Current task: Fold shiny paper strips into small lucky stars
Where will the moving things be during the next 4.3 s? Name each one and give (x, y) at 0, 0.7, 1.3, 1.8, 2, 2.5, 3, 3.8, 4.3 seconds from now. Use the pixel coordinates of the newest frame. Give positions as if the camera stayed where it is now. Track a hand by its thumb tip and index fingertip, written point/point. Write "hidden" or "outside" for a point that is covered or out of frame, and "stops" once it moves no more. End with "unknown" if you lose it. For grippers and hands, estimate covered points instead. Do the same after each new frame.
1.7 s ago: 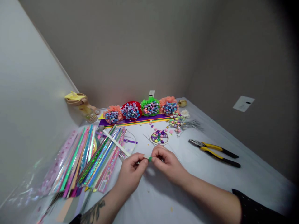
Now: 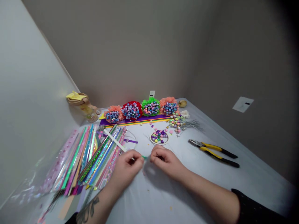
shiny green paper star: (144, 158) (131, 147) (126, 147) (131, 147) (131, 147) (131, 148) (149, 159) (149, 159) (151, 161)
black-handled scissors: hidden (144, 171) (149, 154) (147, 156) (147, 156) (151, 148) (151, 154) stops
white-backed paper strip tail: hidden (137, 165) (129, 136) (128, 137) (128, 137) (132, 142) stops
left hand: (142, 159)/(142, 164) (129, 148)/(128, 153) (124, 145)/(124, 149) (129, 149)/(130, 151) (130, 149)/(130, 152) (131, 150)/(131, 153) (148, 160)/(147, 164) (148, 160)/(148, 165) (149, 162)/(151, 166)
right hand: (152, 158)/(153, 165) (153, 179)/(151, 169) (156, 166)/(155, 156) (154, 167)/(153, 159) (154, 166)/(155, 161) (155, 157)/(157, 156) (151, 161)/(152, 162) (152, 162)/(153, 164) (151, 160)/(154, 163)

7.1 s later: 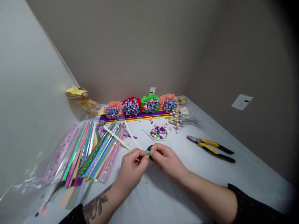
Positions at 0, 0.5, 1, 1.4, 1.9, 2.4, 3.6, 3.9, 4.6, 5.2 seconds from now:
left hand: (146, 156)/(147, 162) (146, 156)/(146, 160) (148, 157)/(147, 162) (147, 155)/(149, 150) (145, 154)/(150, 151) (147, 157)/(154, 154) (145, 157)/(150, 152) stops

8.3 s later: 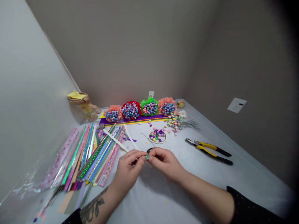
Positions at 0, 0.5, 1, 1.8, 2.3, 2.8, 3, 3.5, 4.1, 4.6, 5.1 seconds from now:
left hand: (145, 157)/(149, 158) (145, 156)/(150, 157) (146, 158)/(151, 157) (144, 157)/(149, 157) (146, 159)/(151, 158) (145, 158)/(148, 158) (144, 158)/(149, 158) (146, 157)/(148, 155) (145, 156)/(147, 154) (143, 156)/(146, 153) (143, 156)/(146, 152)
right hand: (148, 158)/(151, 164) (150, 158)/(151, 166) (150, 158)/(152, 164) (149, 158)/(151, 162) (152, 160)/(152, 165) (151, 159)/(147, 157) (151, 160)/(148, 156) stops

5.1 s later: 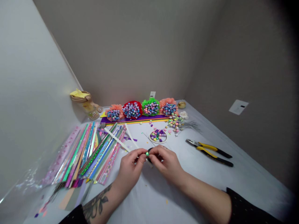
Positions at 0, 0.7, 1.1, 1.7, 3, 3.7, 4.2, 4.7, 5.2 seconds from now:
shiny green paper star: (147, 154) (147, 154) (148, 154) (148, 156) (148, 156) (147, 155) (148, 155) (135, 143) (129, 141)
left hand: (144, 155)/(146, 152) (144, 156)/(148, 153) (145, 156)/(149, 154) (144, 156)/(146, 156) (146, 156)/(146, 156) (144, 156)/(146, 155) (146, 157)/(149, 155) (133, 143)/(132, 143) (128, 142)/(126, 142)
right hand: (152, 156)/(150, 158) (151, 156)/(149, 158) (152, 156)/(151, 160) (151, 157)/(151, 159) (152, 156)/(150, 159) (151, 158)/(150, 158) (150, 155)/(150, 157) (164, 133)/(162, 137) (159, 146)/(158, 147)

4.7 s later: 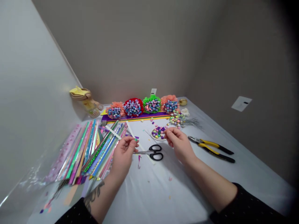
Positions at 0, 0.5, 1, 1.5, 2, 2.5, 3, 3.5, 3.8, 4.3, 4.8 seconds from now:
shiny green paper star: (137, 141) (131, 139) (137, 142) (141, 145) (145, 147) (150, 153) (149, 150) (149, 151) (150, 151) hidden hidden
left hand: (136, 141)/(134, 140) (131, 139)/(128, 139) (138, 143)/(136, 140) (142, 146)/(143, 143) (146, 149)/(144, 143) (149, 153)/(147, 147) (150, 151)/(148, 147) (151, 152)/(149, 150) (151, 151)/(147, 147) (144, 145)/(140, 142) (117, 140)/(114, 142)
right hand: (167, 130)/(165, 134) (161, 143)/(160, 145) (157, 145)/(158, 149) (159, 146)/(159, 148) (157, 148)/(154, 146) (153, 154)/(147, 152) (155, 151)/(154, 152) (154, 151)/(153, 154) (154, 152)/(154, 157) (166, 137)/(163, 136) (165, 134)/(162, 135)

